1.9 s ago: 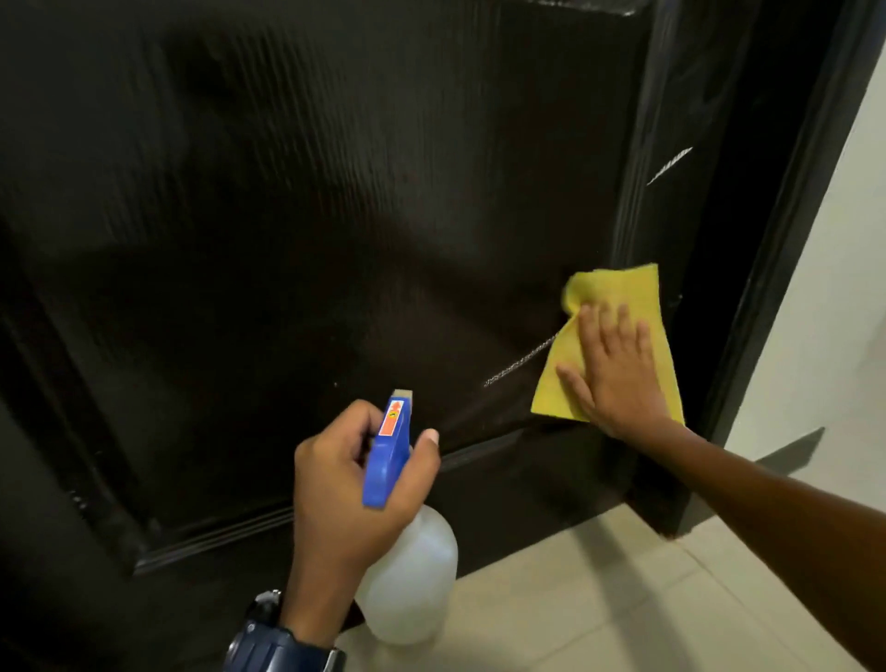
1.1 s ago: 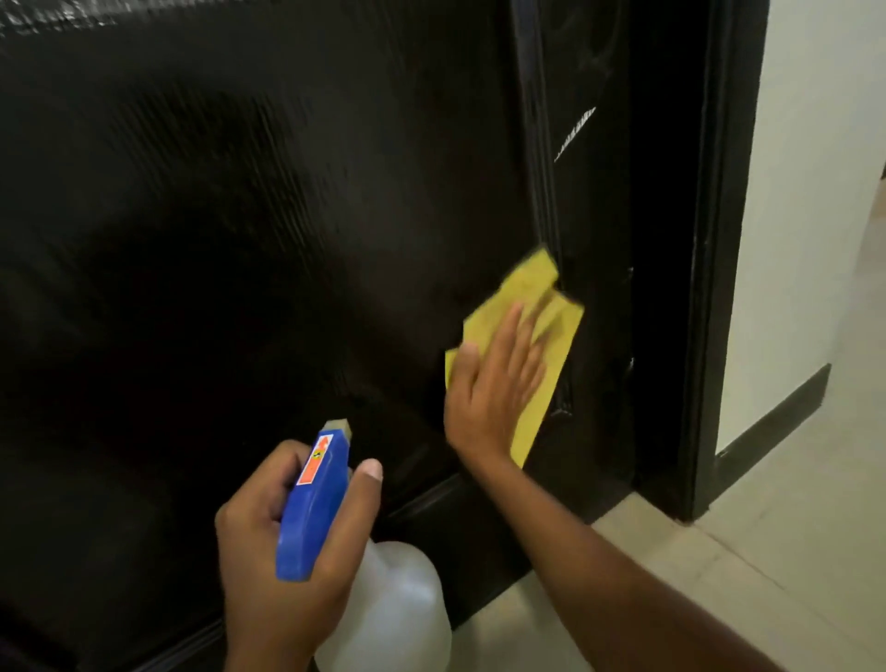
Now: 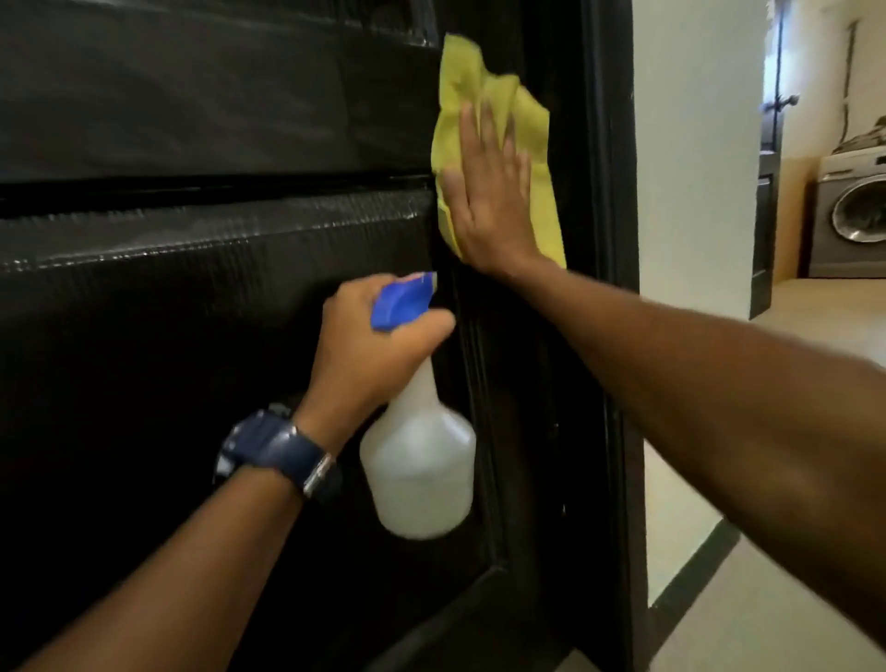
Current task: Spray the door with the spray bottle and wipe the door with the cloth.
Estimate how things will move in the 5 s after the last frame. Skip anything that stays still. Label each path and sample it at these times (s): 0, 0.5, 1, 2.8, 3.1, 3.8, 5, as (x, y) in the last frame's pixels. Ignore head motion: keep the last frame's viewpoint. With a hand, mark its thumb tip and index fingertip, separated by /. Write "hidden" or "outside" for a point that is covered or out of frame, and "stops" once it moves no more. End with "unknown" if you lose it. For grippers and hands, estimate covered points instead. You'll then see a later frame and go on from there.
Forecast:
white spray bottle with blue trigger head: (417, 436) (470, 564) (482, 590) outside outside outside hidden
yellow cleaning cloth: (494, 152) (539, 465) (518, 324) hidden outside outside outside
left hand: (443, 316)/(411, 329) (500, 438)/(458, 456) (511, 457)/(464, 482) outside outside outside outside
right hand: (452, 172)/(476, 122) (523, 462)/(539, 424) (504, 328)/(518, 288) unknown

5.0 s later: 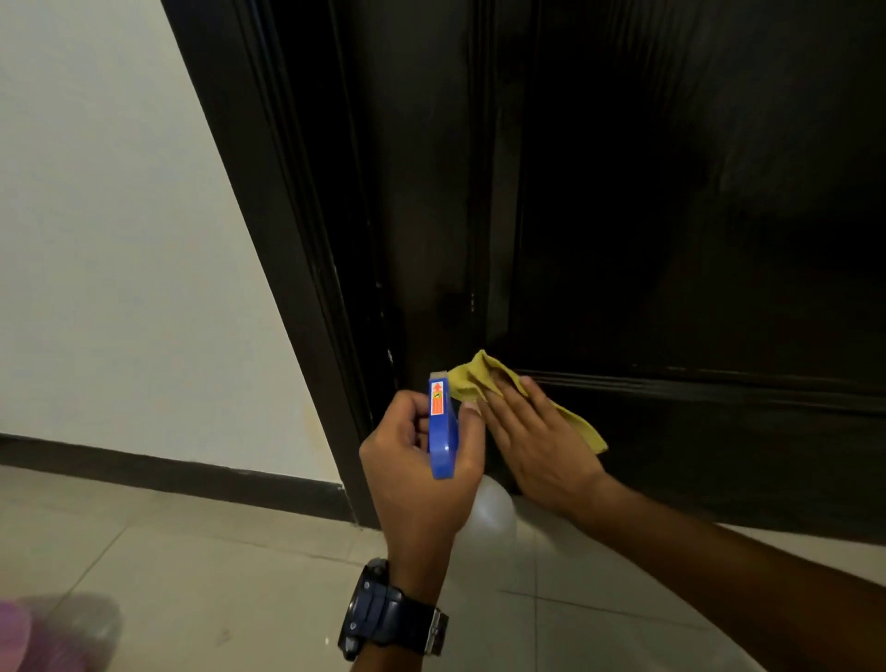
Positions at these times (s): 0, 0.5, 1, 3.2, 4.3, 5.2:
white spray bottle with blue trigger head: (482, 520) (463, 535) (424, 514) hidden hidden hidden
yellow cleaning cloth: (512, 392) (476, 244) (427, 395) hidden hidden hidden
left hand: (477, 401)/(456, 411) (454, 425)/(435, 441) (406, 417)/(388, 428) unknown
right hand: (502, 449)/(482, 392) (455, 292)/(461, 215) (435, 447)/(413, 400) unknown

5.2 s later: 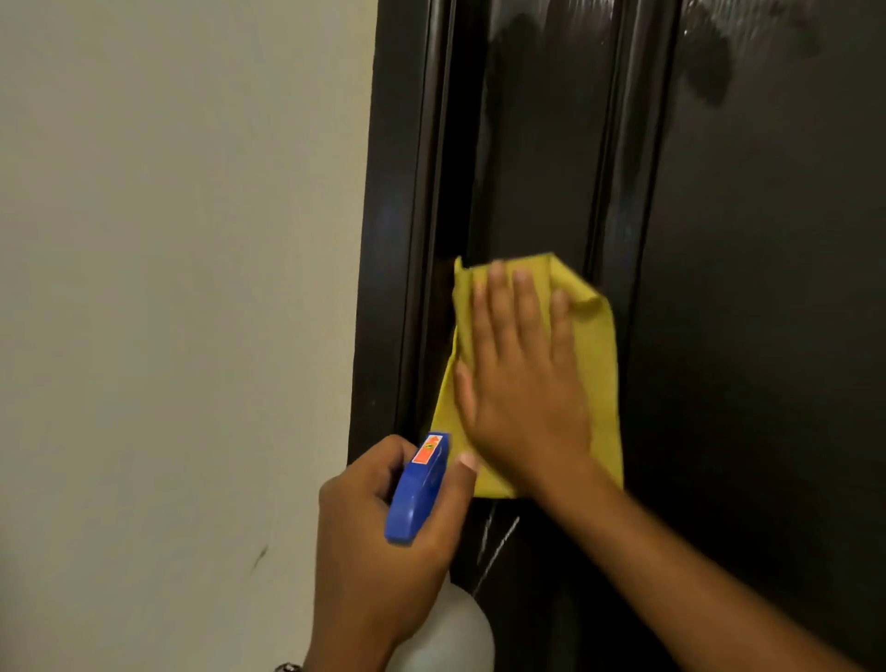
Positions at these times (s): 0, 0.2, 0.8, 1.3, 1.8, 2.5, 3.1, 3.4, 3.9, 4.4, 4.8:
white spray bottle with blue trigger head: (447, 623) outside outside outside outside outside outside outside outside outside outside
yellow cleaning cloth: (533, 371) (518, 480) (520, 524) (523, 596) (539, 580) (519, 623) outside outside outside (486, 658) outside
left hand: (481, 468)/(443, 490) (447, 533)/(414, 541) (385, 643)/(379, 651) outside outside outside outside outside outside outside outside
right hand: (457, 359)/(489, 280) (450, 471)/(465, 394) (457, 526)/(479, 445) (461, 600)/(476, 522) (483, 576)/(492, 495) (456, 620)/(462, 548) outside outside outside (484, 659)/(475, 591) outside/(431, 624)

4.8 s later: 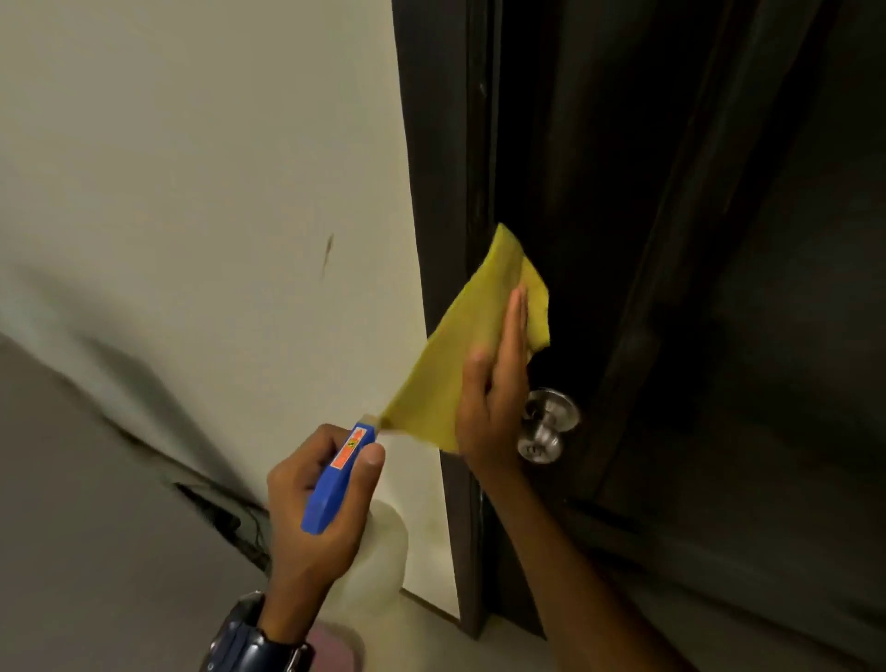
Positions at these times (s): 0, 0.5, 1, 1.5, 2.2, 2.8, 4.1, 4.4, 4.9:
white spray bottle with blue trigger head: (374, 551) (355, 533) (386, 564) (475, 626) (513, 662) (394, 614) (344, 551) (329, 558) (311, 553)
yellow cleaning cloth: (471, 353) (442, 431) (463, 509) (518, 563) (566, 615) (468, 411) (464, 492) (476, 500) (465, 512)
left hand: (372, 441)/(375, 461) (352, 430)/(370, 450) (389, 460)/(396, 478) (486, 516)/(465, 541) (505, 545)/(485, 571) (390, 516)/(385, 530) (345, 451)/(359, 459) (333, 455)/(345, 461) (312, 453)/(325, 459)
right hand: (484, 339)/(518, 298) (466, 406)/(510, 386) (489, 479)/(482, 469) (530, 523)/(520, 534) (589, 571)/(567, 564) (452, 409)/(494, 387) (463, 505)/(493, 468) (488, 497)/(480, 476) (486, 510)/(489, 499)

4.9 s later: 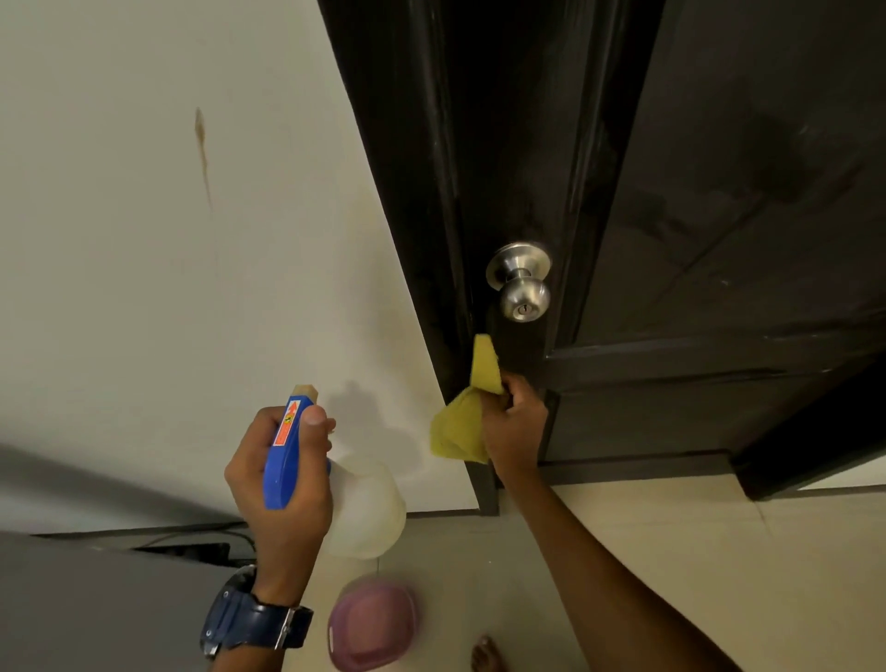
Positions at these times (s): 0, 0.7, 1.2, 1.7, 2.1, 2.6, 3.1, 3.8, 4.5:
white spray bottle with blue trigger head: (360, 506) (381, 499) (392, 515) (383, 514) (379, 502) (427, 492) (438, 505) (529, 514) (671, 485)
yellow cleaning cloth: (471, 405) (473, 390) (465, 372) (488, 374) (490, 363) (482, 307) (482, 353) (688, 379) (565, 210)
left hand: (305, 406)/(320, 409) (339, 413)/(348, 417) (351, 420)/(359, 429) (348, 428)/(353, 435) (344, 420)/(346, 427) (394, 401)/(395, 411) (395, 399)/(393, 406) (539, 389)/(514, 408) (619, 376)/(598, 404)
right hand: (490, 393)/(488, 382) (485, 391)/(484, 395) (481, 371)/(481, 370) (472, 408)/(480, 380) (476, 387)/(473, 372) (477, 347)/(476, 318) (473, 384)/(473, 349) (732, 374)/(729, 330) (598, 269)/(556, 221)

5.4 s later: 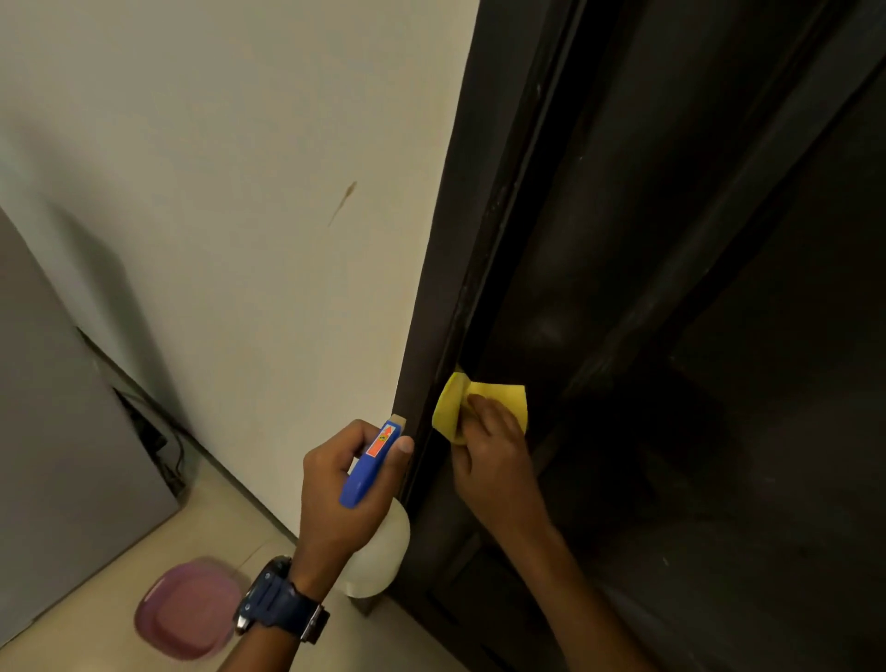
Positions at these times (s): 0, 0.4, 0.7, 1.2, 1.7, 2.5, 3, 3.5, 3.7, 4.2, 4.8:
white spray bottle with blue trigger head: (379, 546) (420, 566) (443, 574) (415, 561) (427, 560) (447, 550) (457, 553) (450, 555) (451, 568) (456, 576) (423, 570)
yellow cleaning cloth: (473, 405) (577, 485) (599, 388) (477, 436) (495, 448) (474, 442) (484, 444) (498, 442) (488, 436) (532, 536) (530, 483)
left hand: (401, 437)/(394, 448) (423, 461)/(412, 472) (435, 467)/(420, 478) (419, 447)/(406, 461) (435, 445)/(426, 454) (448, 438)/(437, 442) (458, 440)/(443, 452) (449, 444)/(437, 456) (452, 455)/(438, 461) (468, 461)/(455, 475) (454, 464)/(436, 477)
right hand: (456, 436)/(456, 415) (609, 449)/(588, 475) (616, 384)/(602, 403) (469, 477)/(470, 427) (503, 464)/(494, 431) (474, 448)/(462, 420) (484, 462)/(470, 426) (515, 461)/(497, 422) (474, 450)/(471, 405) (583, 500)/(547, 506) (572, 471)/(575, 443)

